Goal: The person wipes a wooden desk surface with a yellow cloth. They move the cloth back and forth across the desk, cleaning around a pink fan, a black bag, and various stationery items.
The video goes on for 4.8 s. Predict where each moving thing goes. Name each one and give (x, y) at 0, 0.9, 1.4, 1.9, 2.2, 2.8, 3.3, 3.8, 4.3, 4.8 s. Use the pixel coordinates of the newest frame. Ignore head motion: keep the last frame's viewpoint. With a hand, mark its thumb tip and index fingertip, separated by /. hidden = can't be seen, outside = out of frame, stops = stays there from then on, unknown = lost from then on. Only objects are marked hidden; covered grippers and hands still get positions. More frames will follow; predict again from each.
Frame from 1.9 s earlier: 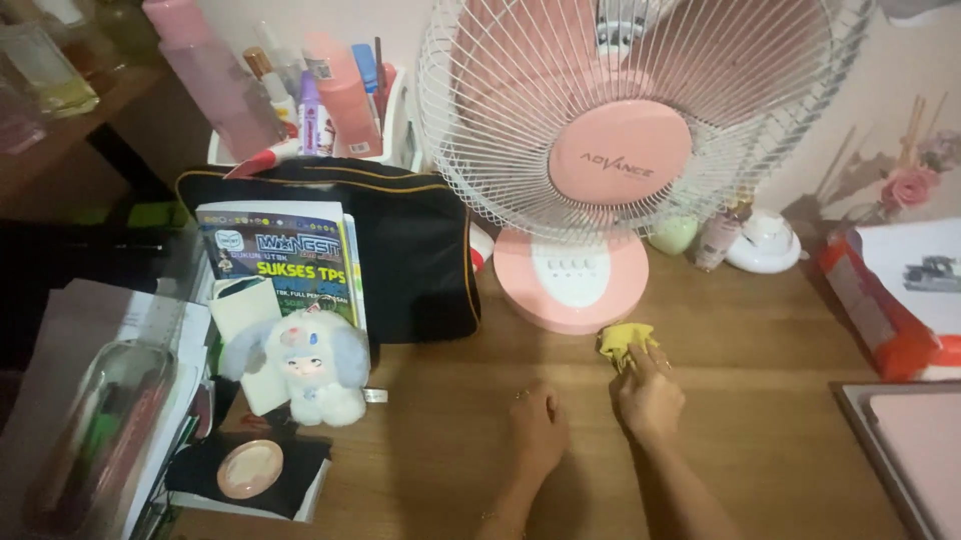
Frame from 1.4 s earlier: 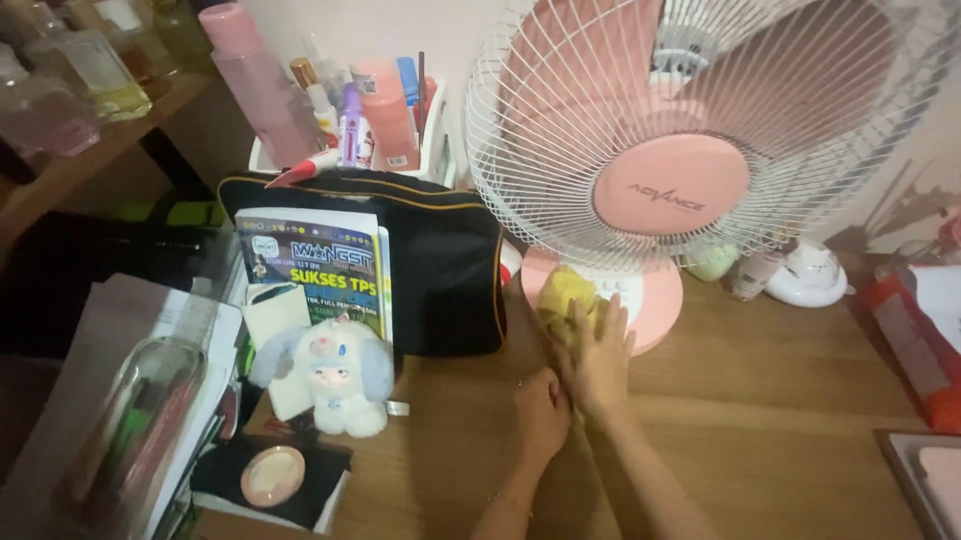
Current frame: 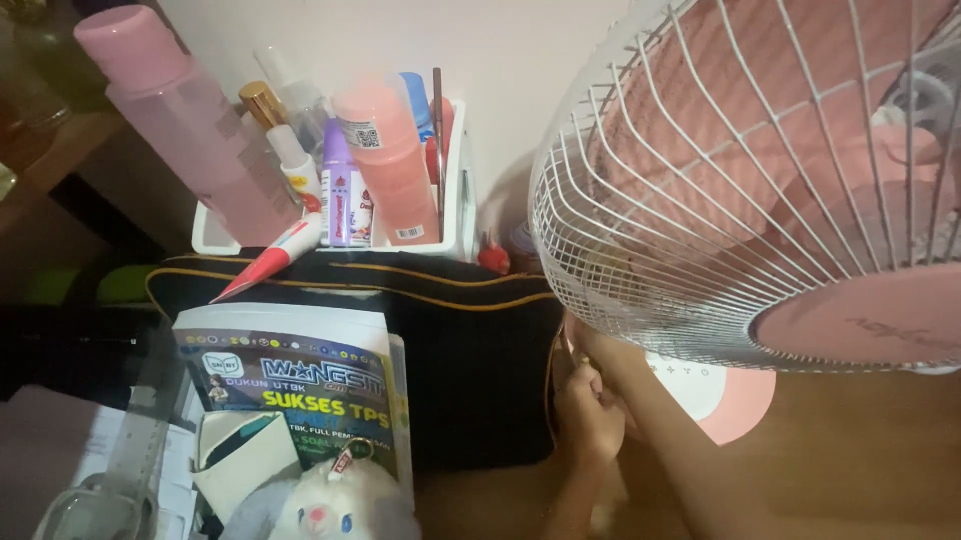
yellow cloth: hidden (610, 398) (625, 412) (621, 448) (647, 454) (633, 444) (605, 416) (785, 507) (649, 474) (596, 416)
left hand: (594, 402)/(592, 404) (594, 446)/(594, 449) (589, 458)/(583, 454) (572, 476)/(569, 467) (586, 491)/(579, 480) (573, 481)/(574, 480) (572, 470)/(572, 479) (575, 502)/(573, 495) (579, 502)/(579, 511) (572, 469)/(577, 479)
right hand: (594, 310)/(601, 304) (586, 339)/(592, 312) (635, 396)/(643, 405) (679, 466)/(635, 470) (688, 417)/(671, 426) (631, 394)/(603, 381) (634, 402)/(602, 392) (811, 524)/(804, 480) (693, 478)/(681, 434) (595, 352)/(575, 343)

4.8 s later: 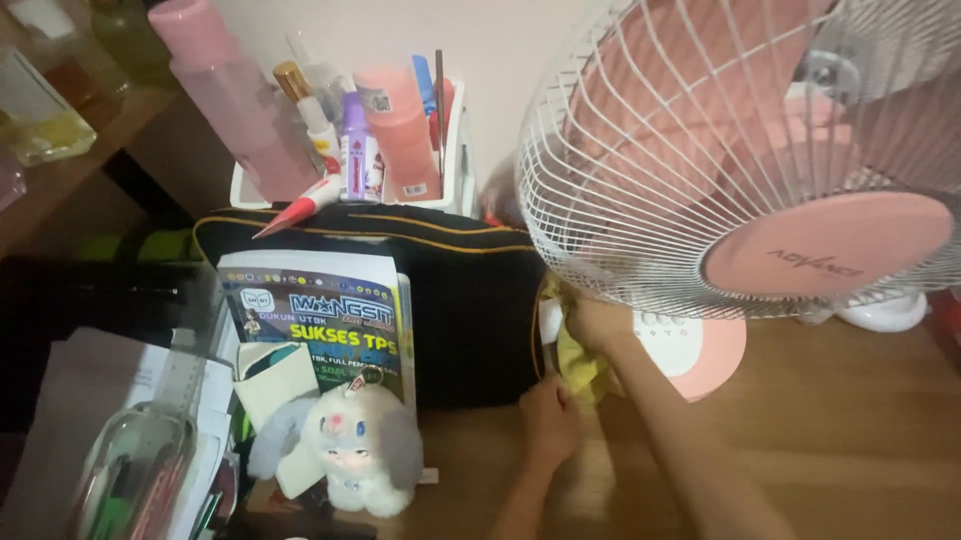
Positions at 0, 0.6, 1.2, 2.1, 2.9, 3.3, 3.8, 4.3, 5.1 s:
yellow cloth: (578, 357) (592, 364) (658, 414) (622, 441) (599, 423) outside (575, 413) outside outside
left hand: (557, 404)/(561, 410) (550, 394)/(550, 402) (558, 410)/(553, 411) (550, 445)/(546, 449) (544, 469)/(538, 463) (527, 455)/(529, 461) (519, 457)/(522, 457) (557, 503)/(558, 506) outside
right hand: (577, 301)/(562, 296) (592, 315)/(579, 313) (675, 435)/(666, 378) (620, 479)/(608, 429) (595, 464)/(601, 413) outside/(620, 527) (584, 478)/(576, 444) outside outside

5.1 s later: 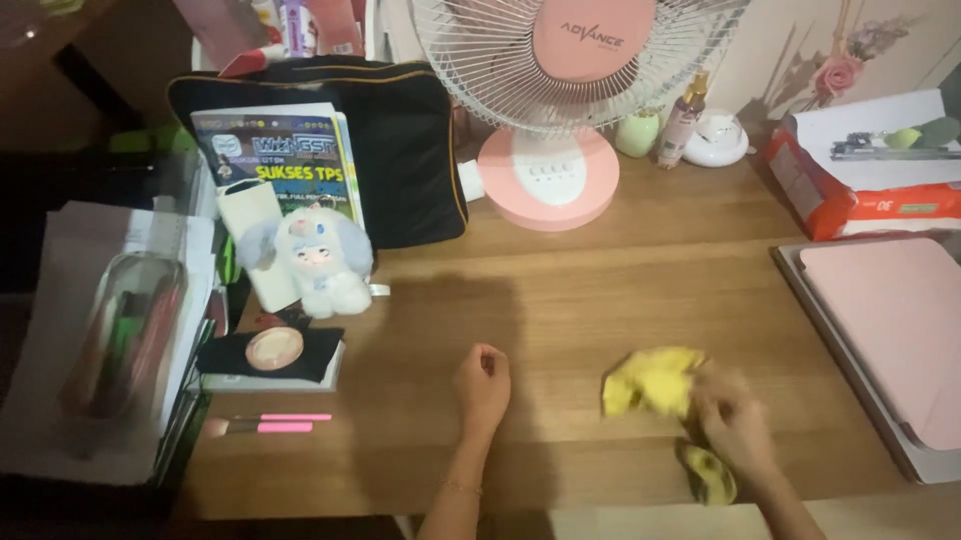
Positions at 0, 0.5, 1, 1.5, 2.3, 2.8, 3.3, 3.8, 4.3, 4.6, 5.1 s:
yellow cloth: (661, 387) (537, 455) (595, 338) (670, 343) (606, 330) (649, 369) (480, 471) (573, 335) (605, 414) (628, 360) (674, 337)
left hand: (498, 354)/(504, 365) (489, 390)/(493, 395) (504, 413)/(507, 415) (505, 425)/(509, 427) (478, 431)/(484, 433) (475, 434)/(478, 432) (434, 410)/(439, 421) (446, 421)/(451, 429) (473, 413)/(479, 423) (512, 415)/(518, 426) (568, 391)/(572, 398)
right hand: (699, 402)/(681, 390) (571, 472)/(546, 462) (603, 397)/(592, 383) (669, 381)/(665, 356) (600, 377)/(589, 360) (667, 402)/(659, 378) (535, 486)/(512, 491) (574, 402)/(556, 360) (653, 457)/(632, 421) (639, 426)/(634, 375) (659, 395)/(664, 357)

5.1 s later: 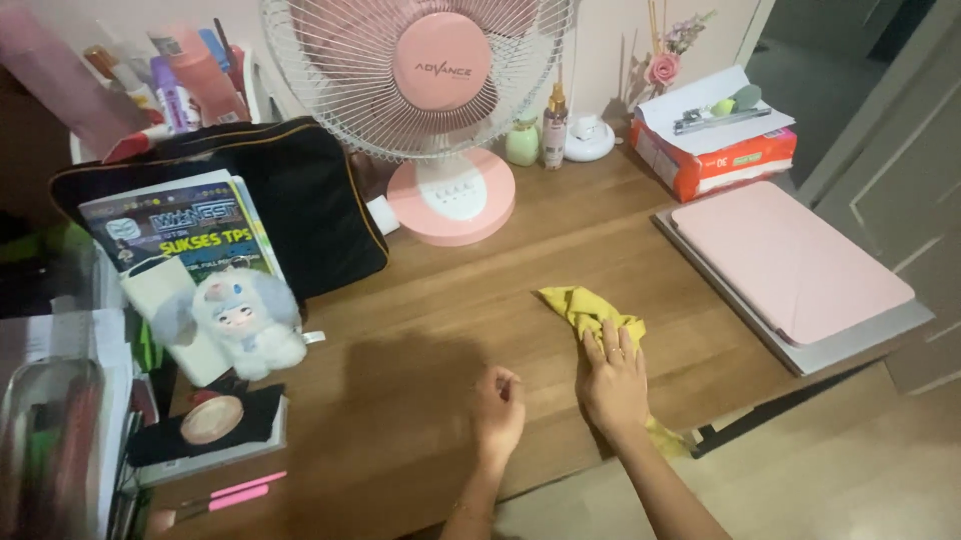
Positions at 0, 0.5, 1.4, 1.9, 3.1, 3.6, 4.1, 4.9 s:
yellow cloth: (592, 312) (597, 258) (604, 190) (608, 161) (578, 171) (597, 179) (574, 193) (583, 210)
left hand: (512, 384)/(517, 390) (554, 317)/(555, 322) (569, 256)/(572, 259) (562, 229)/(566, 233) (562, 241)/(564, 243) (554, 242)/(557, 243) (556, 237)/(559, 240) (542, 246)/(544, 250)
right hand: (592, 366)/(588, 332) (595, 291)/(599, 267) (602, 218)/(605, 197) (610, 192)/(614, 167) (590, 193)/(581, 187) (605, 188)/(610, 186) (583, 214)/(577, 208) (601, 216)/(606, 212)

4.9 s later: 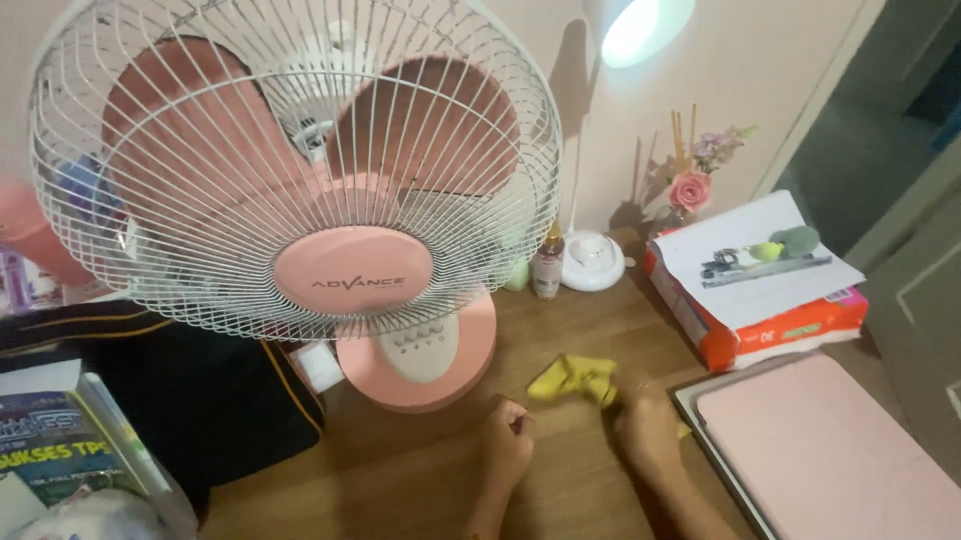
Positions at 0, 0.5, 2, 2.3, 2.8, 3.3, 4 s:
yellow cloth: (580, 378) (566, 364) (577, 393) (535, 404) (594, 392) (601, 421) (609, 467)
left hand: (525, 418)/(528, 423) (519, 403)/(521, 411) (479, 446)/(480, 456) (480, 454)/(481, 461) (483, 460)/(481, 474) (462, 471)/(458, 490) (476, 528)/(479, 538)
right hand: (602, 393)/(609, 384) (587, 397)/(574, 367) (603, 420)/(606, 398) (558, 443)/(544, 435) (573, 392)/(565, 384) (605, 442)/(619, 454) (628, 503)/(614, 485)

